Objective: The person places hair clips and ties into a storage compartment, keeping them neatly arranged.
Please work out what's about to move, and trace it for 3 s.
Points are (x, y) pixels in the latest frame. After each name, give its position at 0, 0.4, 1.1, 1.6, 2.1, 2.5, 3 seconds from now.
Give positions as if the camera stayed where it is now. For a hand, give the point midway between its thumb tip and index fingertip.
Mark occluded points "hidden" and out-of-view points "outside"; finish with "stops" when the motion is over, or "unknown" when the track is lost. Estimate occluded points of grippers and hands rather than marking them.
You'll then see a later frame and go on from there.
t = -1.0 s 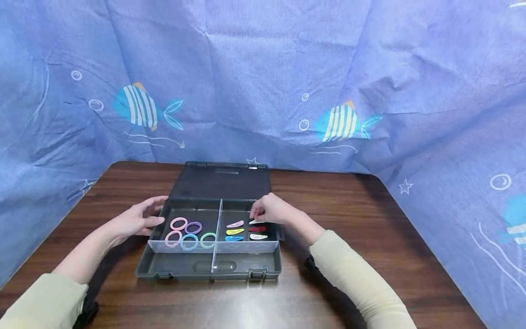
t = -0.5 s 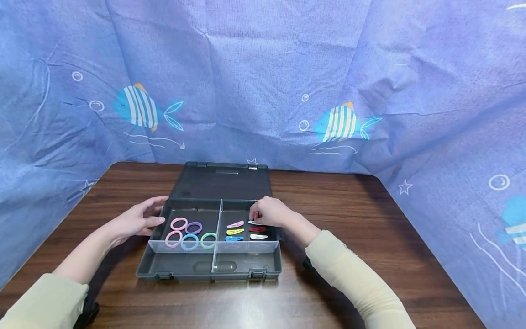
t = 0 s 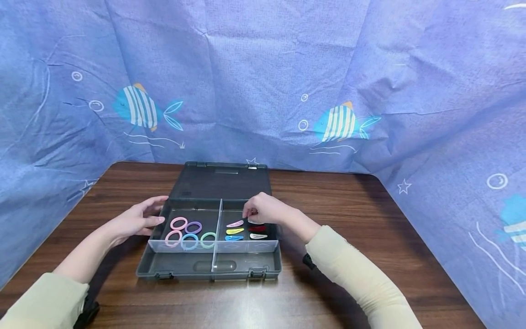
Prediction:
right hand: (246, 220) (217, 219) (182, 235) (178, 239) (189, 228) (183, 226) unknown

